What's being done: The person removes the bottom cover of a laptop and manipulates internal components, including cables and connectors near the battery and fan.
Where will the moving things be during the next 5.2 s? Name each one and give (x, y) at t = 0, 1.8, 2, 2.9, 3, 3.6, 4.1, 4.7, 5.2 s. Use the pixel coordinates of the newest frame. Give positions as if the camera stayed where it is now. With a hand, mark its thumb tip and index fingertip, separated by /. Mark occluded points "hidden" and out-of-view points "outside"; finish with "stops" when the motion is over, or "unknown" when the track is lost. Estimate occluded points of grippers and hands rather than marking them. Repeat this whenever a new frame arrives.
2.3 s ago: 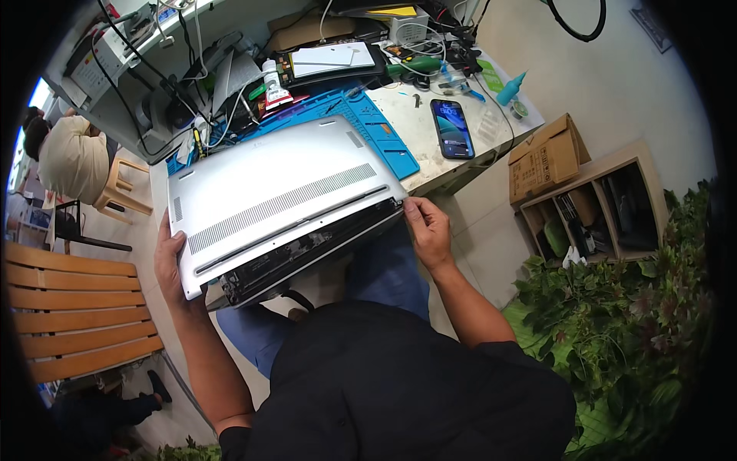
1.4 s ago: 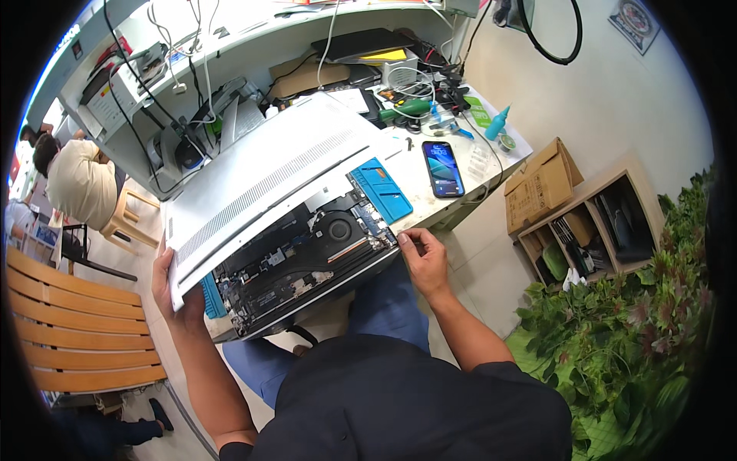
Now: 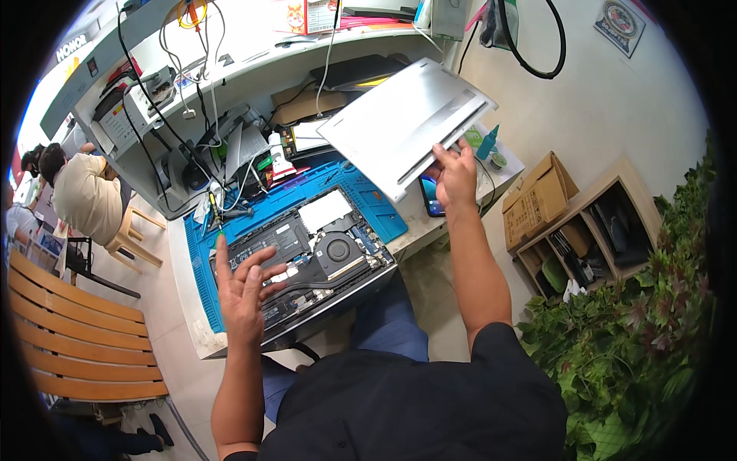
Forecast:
silver laptop bottom cover: (408, 124) (361, 70) (307, 98) stops
left hand: (252, 267)/(223, 237) (216, 350)/(212, 335) (230, 353)/(226, 342) (260, 354)/(241, 330) (260, 354)/(240, 330) (263, 357)/(239, 331) (256, 360)/(233, 335) (225, 342)/(215, 329) (226, 316)/(221, 310)
right hand: (436, 144)/(446, 132) (377, 77)/(391, 83) (390, 98)/(400, 107) (409, 261)/(402, 260) (408, 261)/(401, 260) (409, 267)/(403, 261) (402, 267)/(403, 261) (405, 247)/(403, 244) (415, 246)/(410, 242)

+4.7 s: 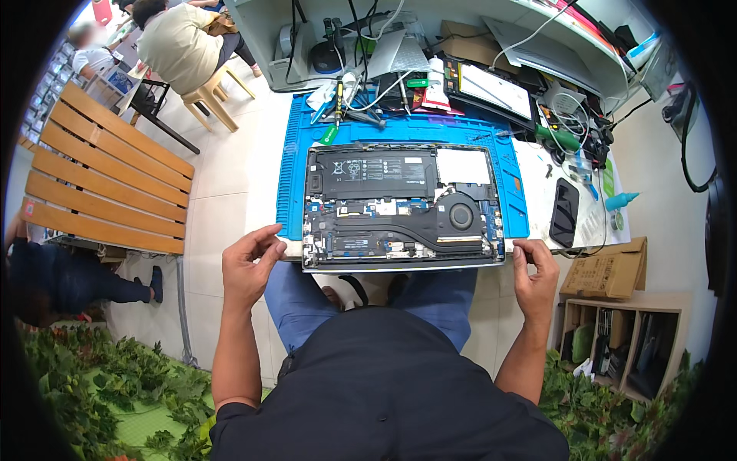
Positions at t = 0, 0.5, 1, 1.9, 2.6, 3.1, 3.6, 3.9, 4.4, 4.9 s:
left hand: (282, 247)/(277, 228) (298, 220)/(294, 211) (312, 216)/(312, 208) (324, 202)/(315, 202) (316, 214)/(314, 208) (314, 213)/(310, 208) stops
right hand: (517, 250)/(517, 245) (524, 254)/(522, 247) (510, 244)/(509, 237) (441, 238)/(436, 230) (349, 206)/(343, 200) (341, 203)/(342, 199) (344, 208)/(348, 202) stops

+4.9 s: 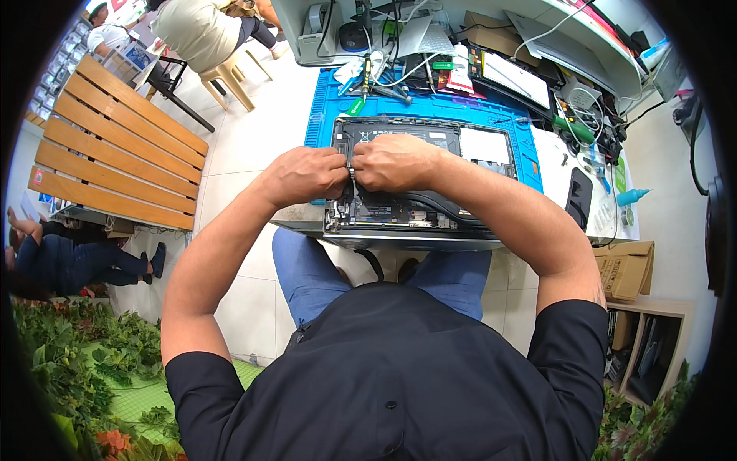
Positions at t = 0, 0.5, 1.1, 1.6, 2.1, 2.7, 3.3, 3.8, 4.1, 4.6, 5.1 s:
right hand: (370, 182)/(373, 175) (367, 181)/(371, 175) (368, 182)/(372, 174) (367, 181)/(371, 173) (366, 181)/(372, 173) (362, 179)/(362, 172) stops

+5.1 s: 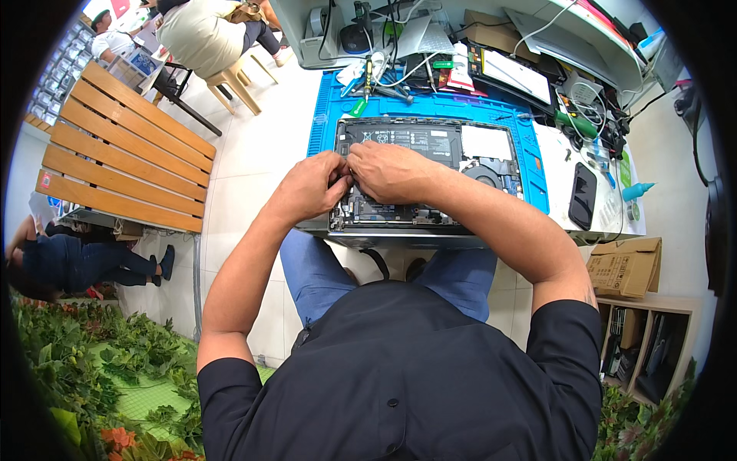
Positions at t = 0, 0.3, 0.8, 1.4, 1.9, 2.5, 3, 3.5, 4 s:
left hand: (348, 180)/(340, 174) (348, 180)/(340, 174) (349, 174)/(344, 165) (351, 165)/(347, 160) (300, 209)/(302, 204) (323, 238)/(325, 230) (325, 229)/(327, 222) (325, 225)/(326, 217) (334, 238)/(338, 228)
right hand: (361, 180)/(363, 171) (361, 180)/(361, 169) (361, 168)/(360, 162) (410, 144)/(404, 136) (542, 238)/(540, 235) (433, 305)/(417, 290) (425, 287)/(424, 282) (478, 265)/(474, 271) (532, 238)/(525, 233)

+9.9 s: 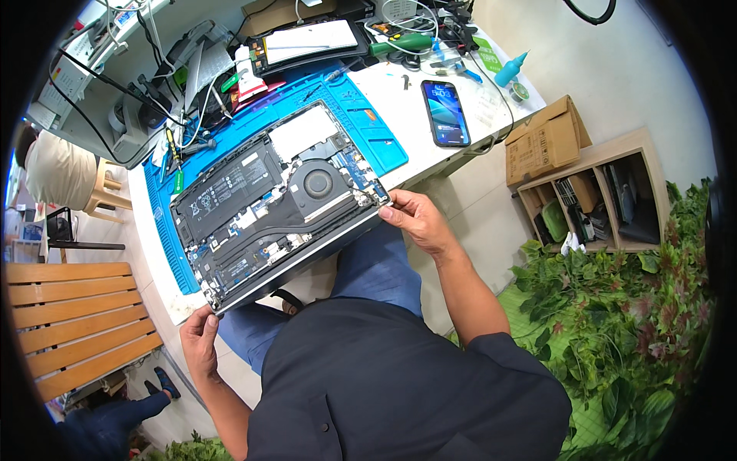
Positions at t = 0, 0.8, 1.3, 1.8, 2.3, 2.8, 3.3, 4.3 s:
right hand: (380, 209)/(372, 207) (381, 207)/(385, 198) (364, 193)/(365, 189) (363, 186)/(368, 183) (360, 185)/(367, 183) (356, 182)/(363, 181) (352, 175)/(359, 173) (347, 175)/(346, 161)

